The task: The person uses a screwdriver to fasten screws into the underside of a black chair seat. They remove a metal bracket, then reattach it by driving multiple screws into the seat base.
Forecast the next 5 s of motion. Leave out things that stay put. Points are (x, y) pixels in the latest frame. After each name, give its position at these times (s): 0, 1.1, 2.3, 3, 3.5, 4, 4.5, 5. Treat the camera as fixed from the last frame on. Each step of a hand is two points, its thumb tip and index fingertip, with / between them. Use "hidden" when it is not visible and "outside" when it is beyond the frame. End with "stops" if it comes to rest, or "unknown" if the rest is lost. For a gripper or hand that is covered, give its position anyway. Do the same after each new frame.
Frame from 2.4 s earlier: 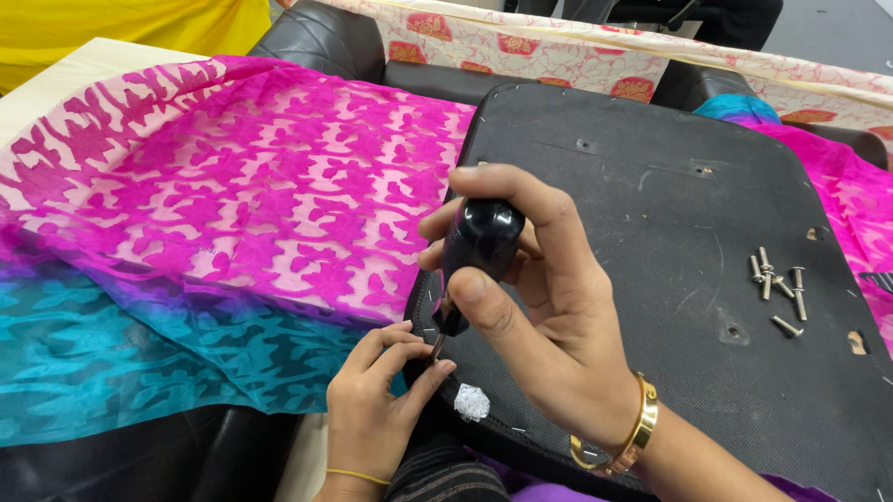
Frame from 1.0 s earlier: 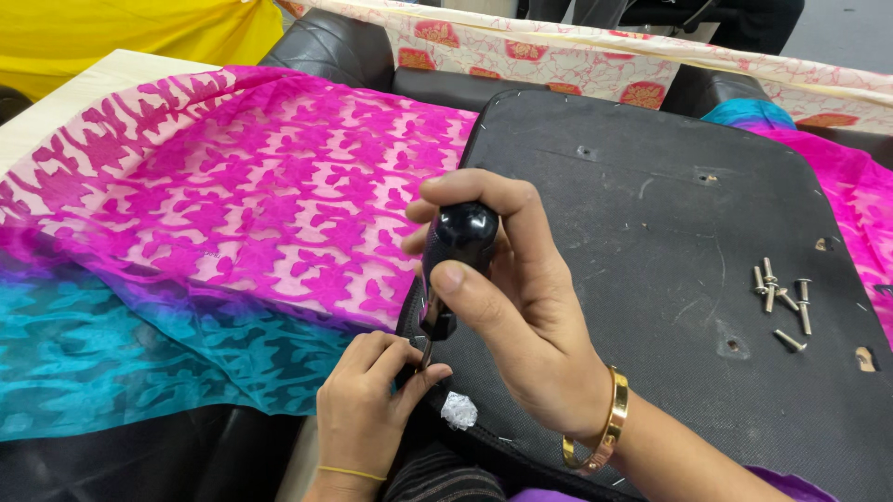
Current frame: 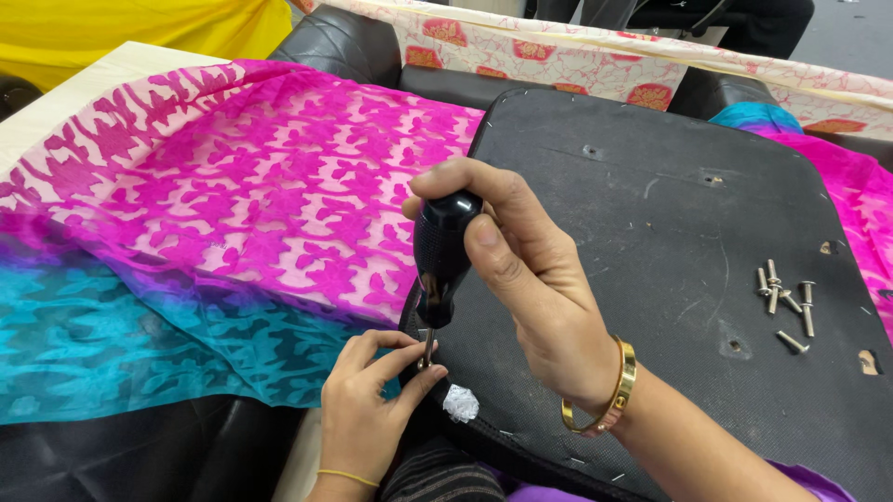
black-handled screwdriver: (441, 262) (454, 267) (446, 261) (450, 258) (451, 266) (436, 262) (461, 254) (471, 247)
left hand: (441, 372)/(426, 346) (471, 320)/(420, 285) (474, 308)/(443, 242) (459, 322)/(448, 229) (467, 334)/(454, 236) (475, 345)/(461, 265) (461, 342)/(453, 277) (471, 337)/(452, 273)
right hand: (482, 225)/(435, 189) (516, 225)/(445, 201) (422, 272)/(407, 218) (495, 227)/(436, 199) (499, 232)/(434, 206) (479, 244)/(452, 157) (447, 263)/(462, 131) (442, 264)/(440, 159)

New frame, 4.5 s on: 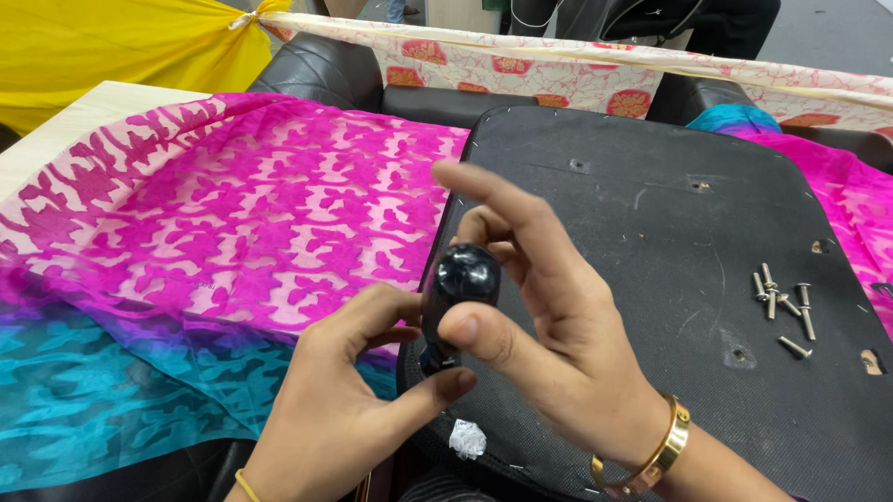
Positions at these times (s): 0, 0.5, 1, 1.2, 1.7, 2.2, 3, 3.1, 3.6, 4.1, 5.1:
black-handled screwdriver: (459, 297) (469, 288) (430, 306) (437, 294) (436, 291) (451, 287) (450, 283) (460, 287) (460, 291) (453, 310) (481, 299)
left hand: (465, 382)/(451, 314) (474, 378)/(450, 310) (465, 372)/(445, 322) (446, 368)/(449, 299) (478, 377)/(459, 301) (471, 382)/(454, 319) (434, 374)/(449, 324) (446, 387)/(447, 336) (456, 412)/(440, 344) (438, 399)/(429, 377) (431, 444)/(444, 412)
right hand: (447, 323)/(451, 175) (441, 317)/(432, 204) (425, 343)/(411, 233) (475, 290)/(440, 210) (456, 307)/(439, 219) (430, 337)/(444, 212) (441, 335)/(439, 249) (417, 366)/(429, 253) (416, 357)/(427, 250) (424, 377)/(423, 304) (463, 360)/(465, 245)

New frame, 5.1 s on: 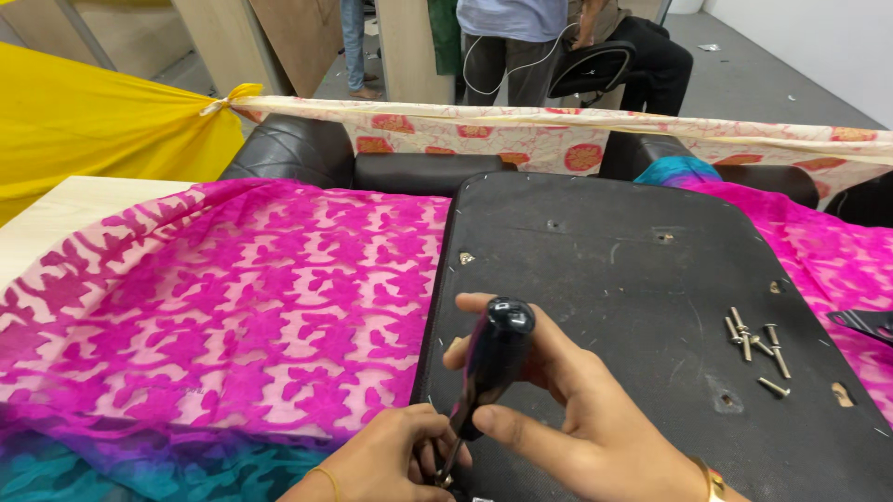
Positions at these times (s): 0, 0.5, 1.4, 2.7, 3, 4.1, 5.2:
black-handled screwdriver: (490, 363) (501, 395) (477, 368) (485, 354) (552, 300) (540, 383) (540, 381)
left hand: outside/(456, 471) (462, 488)/(450, 452) (468, 473)/(449, 452) (463, 477)/(459, 446) (461, 472)/(437, 458) (448, 478)/(418, 468) (449, 455)/(426, 450)
right hand: (481, 424)/(468, 312) (449, 449)/(439, 329) (457, 432)/(453, 330) (473, 407)/(478, 309) (531, 341)/(559, 258) (501, 400)/(482, 341) (501, 397)/(483, 340)

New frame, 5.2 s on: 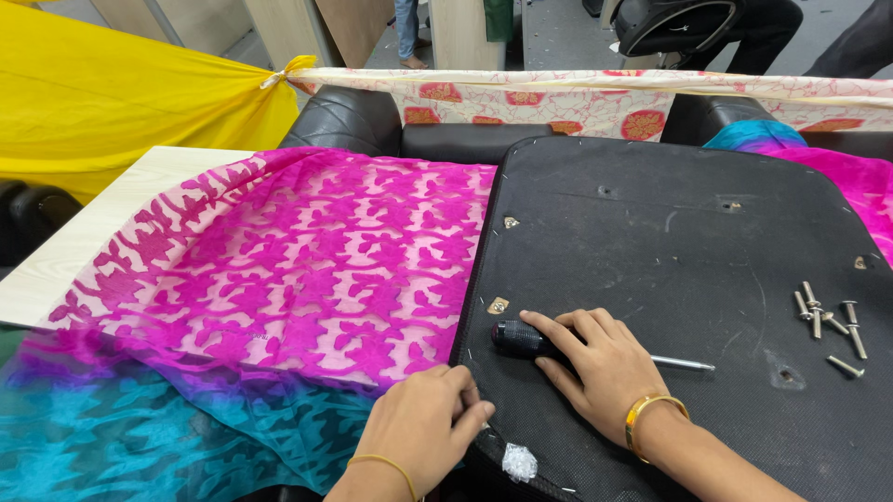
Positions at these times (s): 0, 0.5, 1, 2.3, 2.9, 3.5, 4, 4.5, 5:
left hand: (486, 412)/(465, 408) (492, 399)/(459, 415) (491, 411)/(455, 417) (473, 365)/(456, 359) (475, 368)/(449, 360) stops
right hand: (539, 362)/(522, 307) (539, 363)/(521, 309) (539, 364)/(522, 311) (470, 432)/(476, 405) (477, 432)/(493, 406) (480, 429)/(490, 401) (479, 430)/(480, 401) (471, 429)/(474, 394) (485, 428)/(473, 419)

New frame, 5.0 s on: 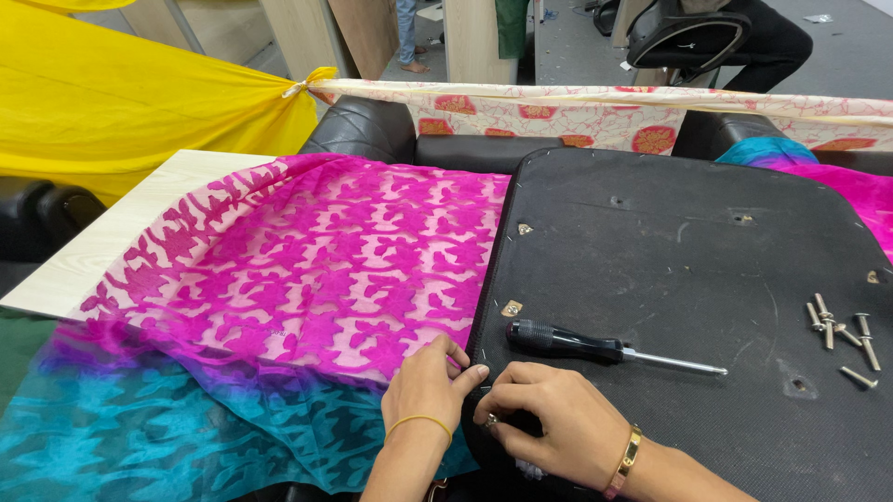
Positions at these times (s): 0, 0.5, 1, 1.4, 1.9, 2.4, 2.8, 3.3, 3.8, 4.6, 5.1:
black-handled screwdriver: (594, 349) (594, 349) (594, 349) (594, 349) (610, 340) (601, 212) (560, 229) (548, 215) (536, 204) stops
silver screw: (490, 421) (500, 423) (502, 429) (507, 411) (537, 392) (568, 374) stops
silver screw: (512, 308) (512, 308) (512, 308) (512, 308) (512, 308) (512, 308) (520, 312) hidden hidden hidden (524, 289)
left hand: (484, 372)/(458, 368) (480, 431)/(494, 403) (508, 450)/(492, 428) (513, 423)/(503, 402) (550, 406)/(543, 394) (545, 328)/(516, 290) (532, 309)/(520, 299) (524, 304)/(518, 296) (528, 301)/(525, 300) stops
right hand: (495, 432)/(484, 423) (514, 394)/(508, 380) (515, 401)/(506, 391) (522, 382)/(518, 367) (555, 347)/(546, 297) (620, 152)/(593, 162) (590, 159)/(551, 198) (569, 150)/(553, 149) (568, 133)/(537, 153) (562, 140)/(525, 175) (560, 138)/(535, 159)

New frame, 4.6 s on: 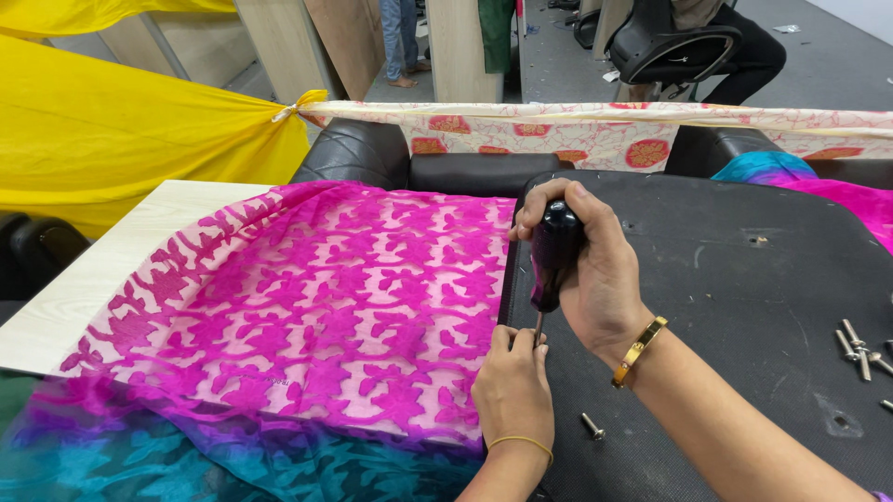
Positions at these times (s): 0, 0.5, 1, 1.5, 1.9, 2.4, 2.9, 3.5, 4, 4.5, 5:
black-handled screwdriver: (551, 265) (551, 264) (538, 274) (546, 268) (553, 261) (555, 263) (562, 264) (556, 266) (549, 269) (565, 264) (569, 262)
right hand: (578, 185)/(538, 221) (577, 185)/(549, 207) (547, 219)/(524, 222) (563, 215)/(539, 215) (591, 189)/(555, 196) (583, 207)/(553, 204) (588, 195)/(567, 196) (563, 214)/(562, 203) (582, 221)/(548, 211) (607, 206)/(577, 201) (606, 208)/(587, 186)

